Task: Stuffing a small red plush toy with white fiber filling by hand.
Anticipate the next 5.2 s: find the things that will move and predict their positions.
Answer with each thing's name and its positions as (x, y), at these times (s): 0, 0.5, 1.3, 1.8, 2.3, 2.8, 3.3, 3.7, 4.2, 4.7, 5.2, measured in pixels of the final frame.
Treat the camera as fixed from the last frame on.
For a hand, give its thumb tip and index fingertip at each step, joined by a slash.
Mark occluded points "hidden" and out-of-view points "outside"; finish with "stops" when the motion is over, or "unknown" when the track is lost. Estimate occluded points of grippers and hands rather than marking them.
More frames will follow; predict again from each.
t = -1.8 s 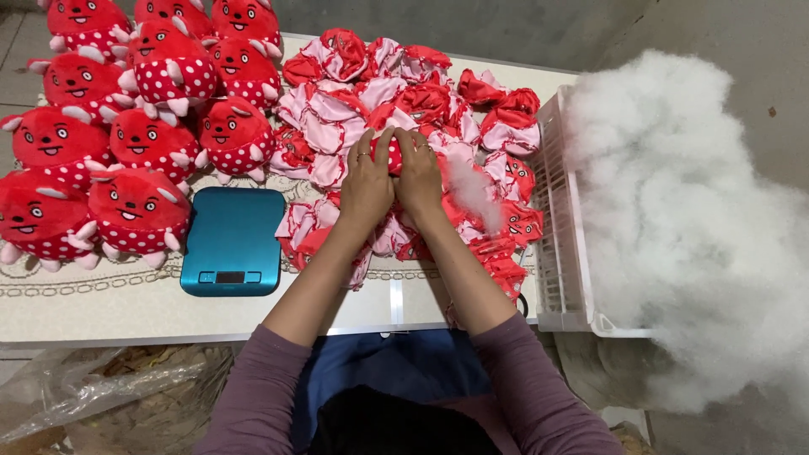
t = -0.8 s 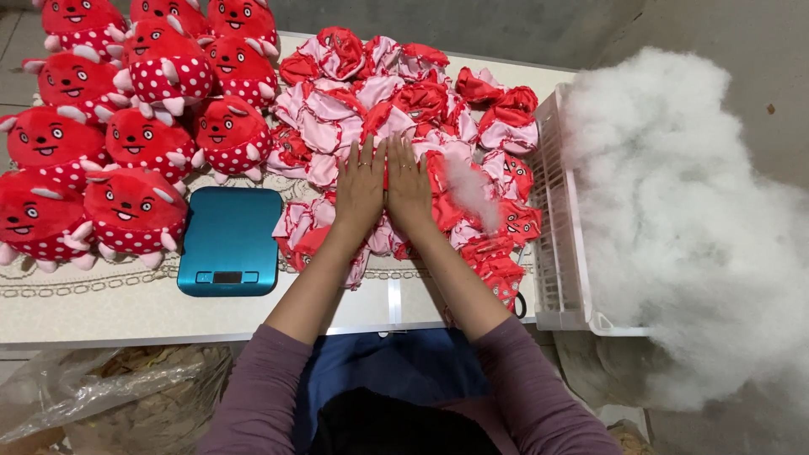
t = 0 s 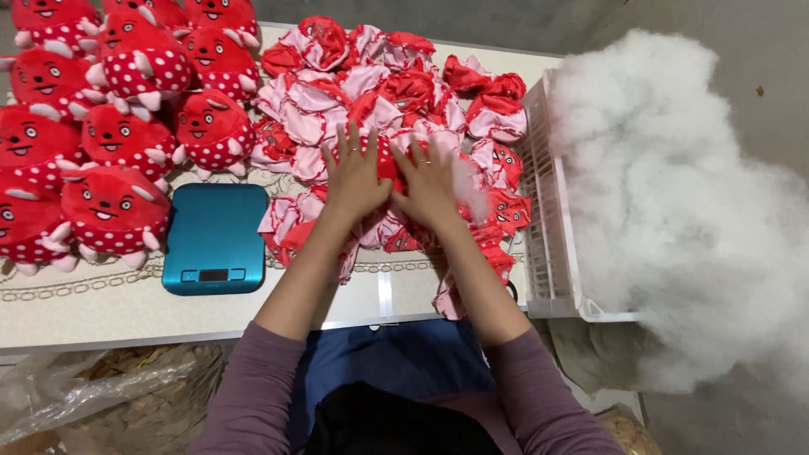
red polka-dot plush toy: (383, 166) (371, 167) (371, 167) (371, 167) (355, 168) (349, 171) (369, 158) (362, 154) (357, 151) (373, 135) (353, 154)
tuft of white fiber filling: (468, 186) (458, 184) (459, 150) (449, 188) stops
small tuft of white fiber filling: hidden hidden (378, 138) (351, 149) (324, 151) (328, 145) (362, 155) (360, 174) (343, 149) (374, 152) (351, 172)
left hand: (386, 183)/(374, 132) (446, 195)/(455, 162) (377, 145)/(376, 134) (363, 142)/(354, 148) (342, 161)/(323, 145) (331, 153)/(331, 134) (345, 166)/(365, 128) (342, 156)/(361, 107) (341, 164)/(351, 112) (367, 170)/(374, 143) (354, 166)/(329, 89)
right hand: (390, 192)/(392, 146) (455, 190)/(451, 169) (451, 156)/(465, 132) (395, 157)/(404, 124) (373, 203)/(360, 127) (350, 203)/(340, 143) (372, 186)/(384, 125) (372, 188)/(364, 132) (370, 182)/(374, 120) (382, 165)/(395, 107) (362, 172)/(367, 134)

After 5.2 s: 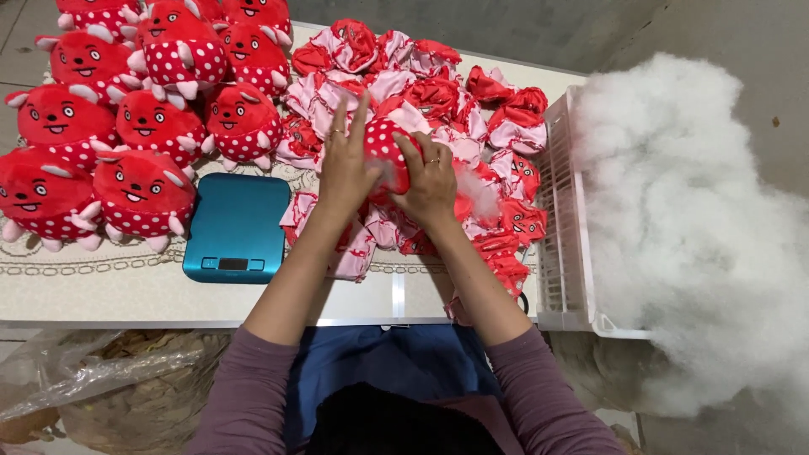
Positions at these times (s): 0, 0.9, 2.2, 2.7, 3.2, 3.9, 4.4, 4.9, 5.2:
left hand: (383, 166)/(368, 90) (386, 174)/(391, 123) (403, 184)/(401, 125) (383, 164)/(381, 121) (368, 147)/(380, 115) (359, 163)/(389, 119) (387, 174)/(412, 124) (373, 138)/(370, 152) (386, 148)/(401, 134)
right hand: (389, 174)/(398, 136) (388, 184)/(390, 137) (416, 172)/(400, 136) (397, 168)/(403, 135) (389, 179)/(386, 142) (374, 187)/(388, 145) (407, 185)/(402, 148) (400, 165)/(404, 134) (414, 169)/(397, 154)

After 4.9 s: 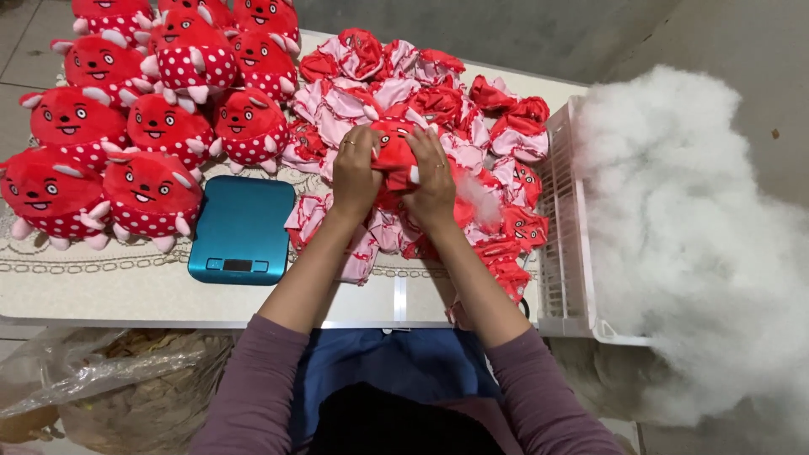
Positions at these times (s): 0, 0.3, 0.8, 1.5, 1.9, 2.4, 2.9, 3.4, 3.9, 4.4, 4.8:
red polka-dot plush toy: (394, 154) (397, 170) (401, 164) (405, 146) (404, 149) (392, 169) (395, 164) (394, 171) (396, 167) (391, 169) (393, 160)
left hand: (377, 142)/(374, 156) (390, 152)/(405, 138) (385, 154)/(399, 131) (386, 173)/(373, 105) (375, 161)/(393, 118) (383, 195)/(398, 119) (379, 176)/(384, 125) (374, 179)/(393, 134) (384, 192)/(406, 131) (370, 181)/(389, 134) (373, 159)/(388, 116)
right hand: (403, 168)/(408, 138) (417, 173)/(400, 158) (421, 167)/(404, 152) (395, 172)/(410, 131) (396, 179)/(407, 138) (394, 194)/(387, 156) (404, 178)/(400, 146) (397, 188)/(393, 148) (398, 180)/(394, 141) (402, 167)/(391, 135) (414, 185)/(403, 139)

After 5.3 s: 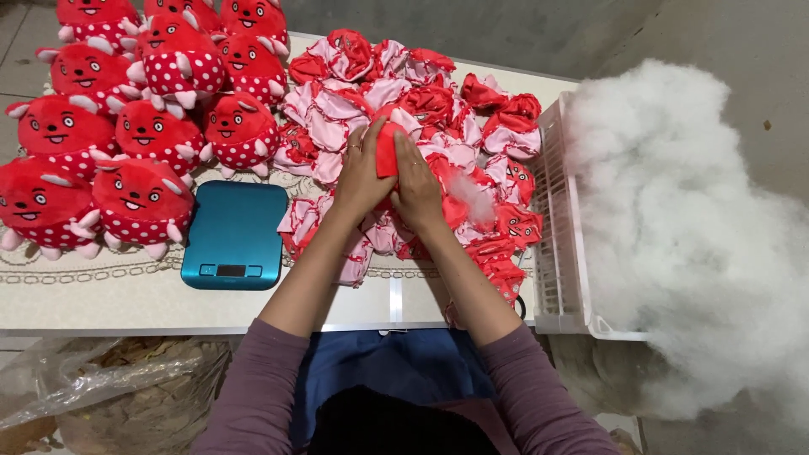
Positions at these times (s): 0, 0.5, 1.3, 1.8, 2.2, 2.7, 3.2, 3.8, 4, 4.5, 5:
red polka-dot plush toy: (387, 152) (382, 162) (381, 170) (391, 171) (401, 171) (410, 168) (410, 170) (403, 166) (396, 178) (397, 177) (402, 169)
tuft of white fiber filling: (471, 198) (471, 198) (471, 198) (471, 198) (471, 198) (456, 188) (456, 175) (409, 159) (403, 156) (412, 170) (400, 165)
left hand: (397, 174)/(385, 118) (363, 161)/(380, 127) (366, 169)/(377, 144) (385, 162)/(385, 134) (403, 173)/(399, 134) (413, 193)/(405, 138) (417, 197)/(400, 143) (404, 189)/(397, 138) (409, 198)/(405, 150) (402, 166)/(401, 161) (393, 175)/(392, 145)
right hand: (399, 184)/(394, 135) (371, 189)/(394, 133) (371, 189)/(368, 144) (400, 161)/(390, 138) (406, 161)/(400, 138) (445, 197)/(452, 172) (464, 178)/(451, 169) (402, 183)/(399, 172) (398, 164)/(402, 164) (406, 174)/(409, 158) (401, 166)/(420, 127)

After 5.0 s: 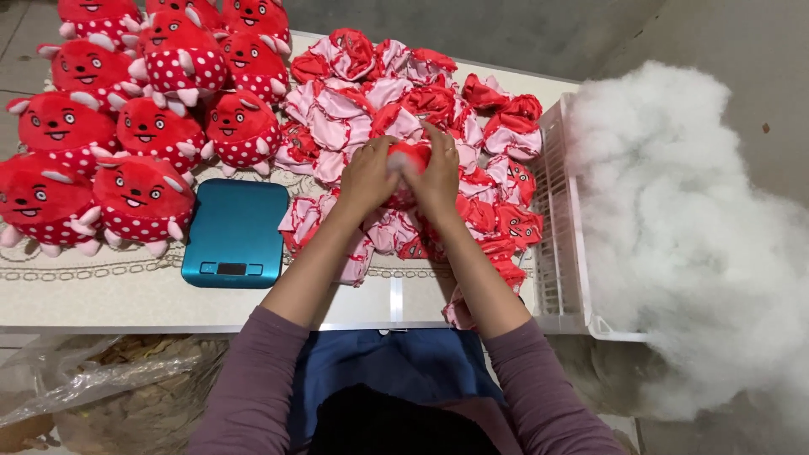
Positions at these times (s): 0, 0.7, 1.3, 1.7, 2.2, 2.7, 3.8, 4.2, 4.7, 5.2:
red polka-dot plush toy: (403, 168) (399, 172) (400, 166) (399, 158) (395, 160) (397, 152) (399, 133) (394, 138) (392, 140) (401, 138)
left hand: (394, 174)/(393, 144) (389, 166)/(386, 152) (396, 169)/(389, 142) (390, 151)/(396, 137) (387, 159)/(381, 122) (389, 155)/(379, 110) (396, 151)/(410, 123) (383, 151)/(379, 104) (375, 153)/(379, 106) (389, 159)/(399, 122)
right hand: (401, 165)/(422, 126) (399, 176)/(406, 140) (404, 170)/(406, 142) (395, 155)/(402, 139) (395, 162)/(406, 127) (393, 153)/(422, 116) (407, 126)/(411, 110) (388, 147)/(396, 111) (389, 145)/(392, 110) (398, 129)/(402, 117)

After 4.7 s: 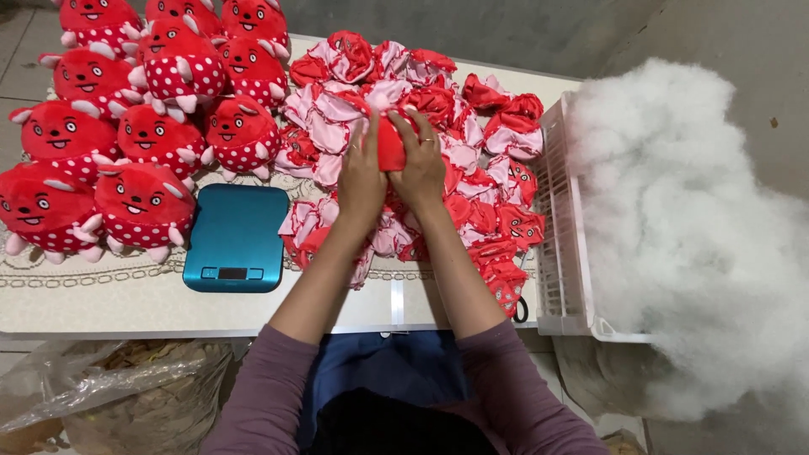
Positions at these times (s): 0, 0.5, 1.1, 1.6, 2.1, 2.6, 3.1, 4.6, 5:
red polka-dot plush toy: (391, 145) (399, 142) (397, 138) (395, 143) (397, 144) (396, 140) (392, 142) (399, 129) (398, 133)
left hand: (374, 158)/(376, 111) (387, 164)/(397, 127) (384, 157)/(396, 119) (377, 156)/(380, 108) (391, 174)/(382, 114) (391, 154)/(384, 118) (373, 156)/(370, 102) (375, 149)/(375, 106) (382, 165)/(383, 118)
right hand: (387, 150)/(390, 115) (396, 134)/(400, 122) (395, 128)/(402, 112) (394, 160)/(395, 119) (404, 141)/(387, 127) (401, 137)/(395, 119) (380, 155)/(403, 121) (384, 147)/(418, 97) (402, 147)/(394, 112)

